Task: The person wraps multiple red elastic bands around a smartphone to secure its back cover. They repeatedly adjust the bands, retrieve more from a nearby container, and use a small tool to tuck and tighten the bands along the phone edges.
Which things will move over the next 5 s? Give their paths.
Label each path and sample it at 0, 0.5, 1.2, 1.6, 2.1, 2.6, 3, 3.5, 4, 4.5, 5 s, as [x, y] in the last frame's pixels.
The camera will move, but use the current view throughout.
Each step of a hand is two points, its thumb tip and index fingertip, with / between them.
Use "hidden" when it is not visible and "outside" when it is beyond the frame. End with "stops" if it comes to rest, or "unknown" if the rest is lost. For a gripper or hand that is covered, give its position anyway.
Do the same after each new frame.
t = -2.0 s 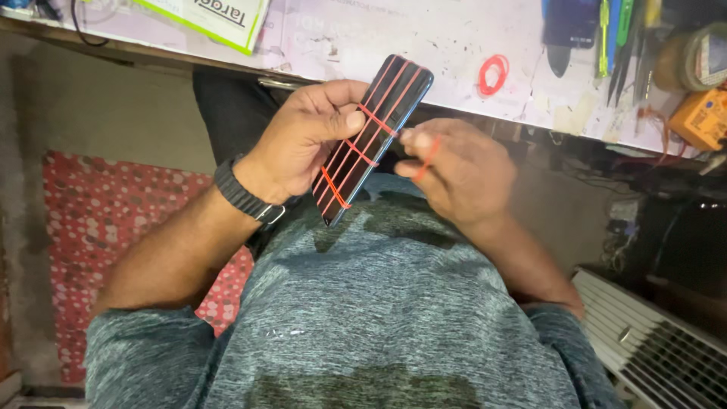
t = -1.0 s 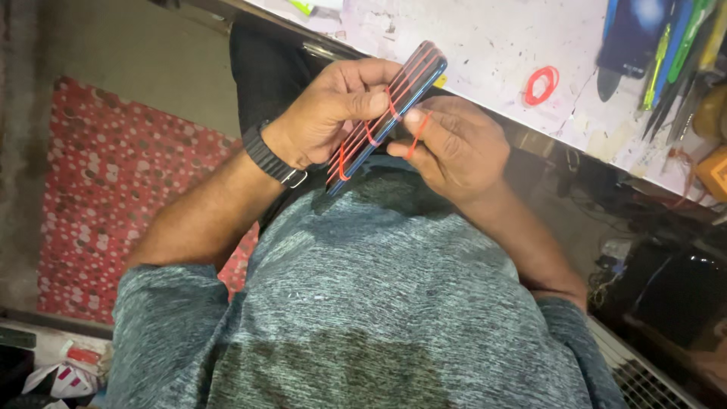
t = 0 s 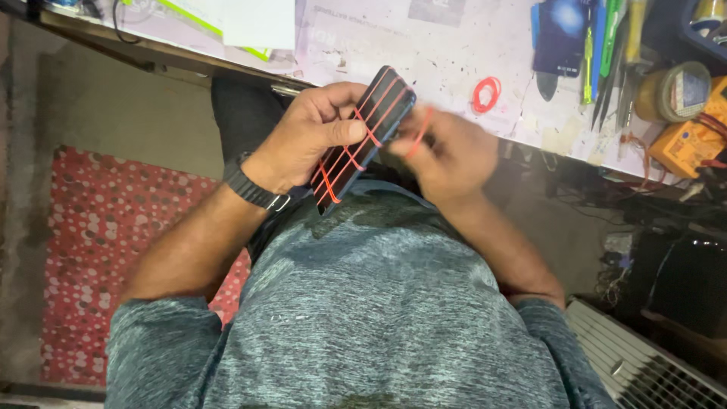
blue smartphone with red bands: [362, 139] [377, 164] [404, 187] [384, 160] [356, 117] [392, 96] [486, 101] [442, 174] [440, 113] [462, 93] [460, 135]
single red rubber band: [420, 133] [432, 143] [411, 181] [396, 157] [433, 156] [464, 140] [495, 154] [491, 153] [498, 149] [491, 149] [488, 167]
left hand: [365, 128]/[388, 98] [388, 162]/[393, 132] [398, 194]/[395, 159] [372, 152]/[384, 120] [360, 92]/[361, 51] [385, 75]/[372, 14] [485, 143]/[503, 137] [470, 180]/[501, 127] [466, 97]/[467, 54] [463, 80]/outside [470, 216]/[504, 170]
right hand: [391, 140]/[409, 107] [422, 157]/[419, 129] [406, 193]/[403, 174] [417, 189]/[419, 198] [478, 244]/[480, 237] [609, 260]/[555, 174] [575, 133]/[512, 80] [468, 196]/[495, 131] [501, 238]/[505, 199] [603, 240]/[565, 166] [492, 183]/[487, 127]

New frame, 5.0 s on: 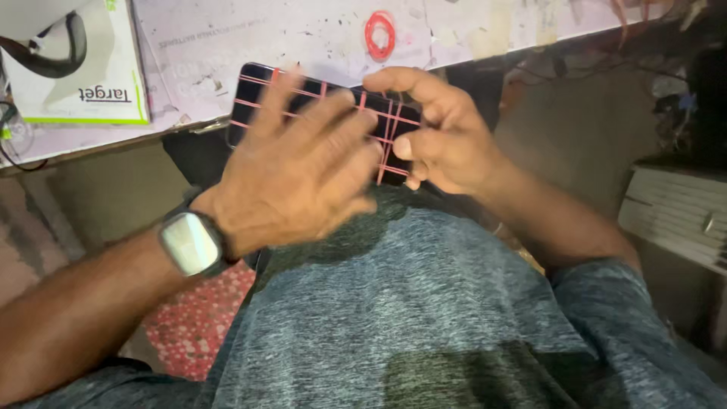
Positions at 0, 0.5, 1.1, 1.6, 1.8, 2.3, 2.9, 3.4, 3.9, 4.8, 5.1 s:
blue smartphone with red bands: [324, 119] [323, 203] [303, 123] [312, 139] [307, 142] [297, 154] [291, 163] [291, 167] [296, 166] [289, 171] [292, 165]
single red rubber band: [391, 127] [366, 178] [314, 78] hidden hidden hidden hidden hidden hidden hidden hidden
left hand: [375, 200]/[365, 144] [356, 184]/[347, 146] [287, 86]/[258, 52] [289, 83]/[298, 66] [285, 93]/[308, 74] [274, 105]/[296, 87] [268, 122]/[284, 104] [274, 124]/[282, 107] [280, 120]/[287, 106] [270, 122]/[289, 105] [272, 119]/[285, 101]
right hand: [400, 144]/[370, 83] [391, 187]/[345, 146] [375, 78]/[392, 53] [327, 148]/[335, 91] [317, 155]/[324, 101] [313, 157]/[313, 107] [309, 143]/[302, 106] [312, 125]/[294, 109] [314, 109]/[298, 102] [305, 142]/[300, 125] [307, 135]/[303, 120]

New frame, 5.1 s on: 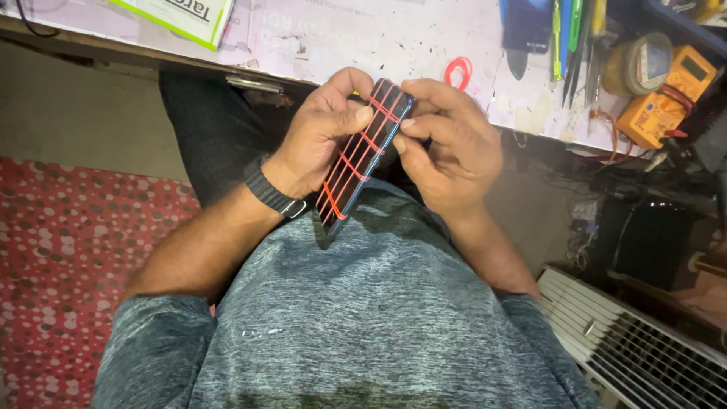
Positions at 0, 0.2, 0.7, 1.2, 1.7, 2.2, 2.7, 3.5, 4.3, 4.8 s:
blue smartphone with red bands: [363, 156] [364, 153] [381, 129] [437, 150] [431, 157] [421, 174] [415, 148] [402, 65] [416, 64] [404, 55]
left hand: [364, 107]/[372, 96] [364, 106]/[367, 93] [373, 90]/[346, 71] [428, 114]/[433, 78] [425, 130]/[439, 83] [419, 135]/[430, 93] [397, 116]/[403, 79] [397, 54]/[399, 10] [402, 50]/[416, 11] outside/[440, 23]
right hand: [395, 136]/[408, 123] [399, 132]/[412, 119] [396, 132]/[452, 64] [459, 135]/[431, 109] [446, 138]/[421, 112] [425, 149]/[400, 138] [430, 143]/[417, 117] [407, 140]/[421, 107] [408, 129]/[442, 99] [407, 143]/[411, 106]

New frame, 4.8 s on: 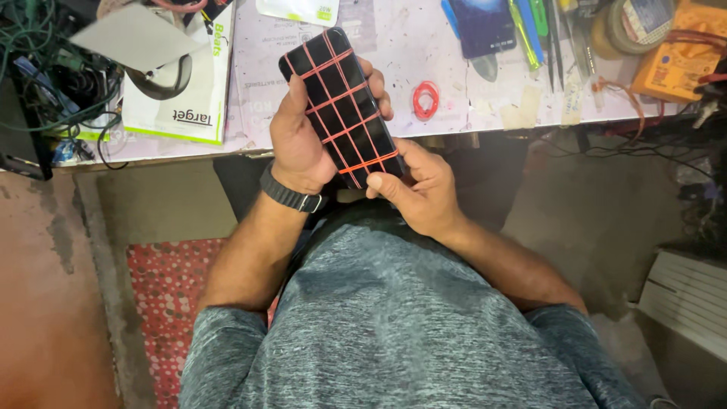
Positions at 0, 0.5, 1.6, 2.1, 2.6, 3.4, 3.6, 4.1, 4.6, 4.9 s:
blue smartphone with red bands: [341, 108] [340, 104] [340, 98] stops
left hand: [286, 76]/[362, 74] [254, 68]/[359, 76] [256, 59]/[359, 63] [259, 58]/[361, 66] stops
right hand: [373, 177]/[370, 143] [372, 174]/[369, 148] [375, 155]/[365, 132] stops

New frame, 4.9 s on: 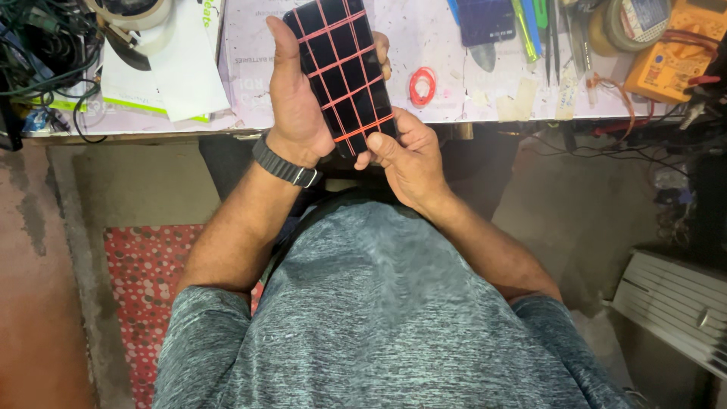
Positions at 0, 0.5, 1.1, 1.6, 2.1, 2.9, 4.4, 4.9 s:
blue smartphone with red bands: [340, 75] [343, 74] [349, 68] [348, 75] [318, 61] [354, 50] [352, 27] [352, 27]
left hand: [260, 26]/[362, 42] [258, 28]/[361, 34] [279, 44]/[343, 21] [304, 67]/[337, 35] [309, 55]/[313, 25] [340, 24]/[323, 19] [458, 54]/[439, 52] [467, 83]/[459, 79]
right hand: [374, 136]/[366, 116] [373, 135]/[365, 113] [374, 143]/[369, 109] [369, 146]/[367, 109] [407, 118]/[411, 101] [422, 86]/[429, 83] [500, 181]/[512, 171] [536, 123]/[545, 113]

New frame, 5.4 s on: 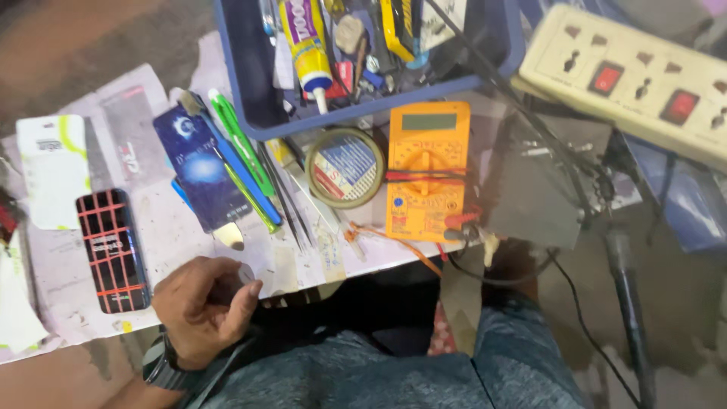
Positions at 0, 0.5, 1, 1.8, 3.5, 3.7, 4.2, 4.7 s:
plastic bag of rubber bands: hidden [510, 228] [403, 320] [334, 327] [324, 334] [382, 318] [466, 295] [521, 263]
left hand: [256, 278]/[237, 269] [287, 284]/[272, 266] [381, 398]/[355, 351] [348, 316]/[344, 322] [301, 295]/[312, 301] [334, 322]/[345, 298] [380, 320]/[378, 281] [301, 400]/[304, 365]
right hand: [523, 169]/[525, 164] [538, 226]/[541, 233] [461, 308]/[449, 295] [363, 347]/[360, 351] unknown

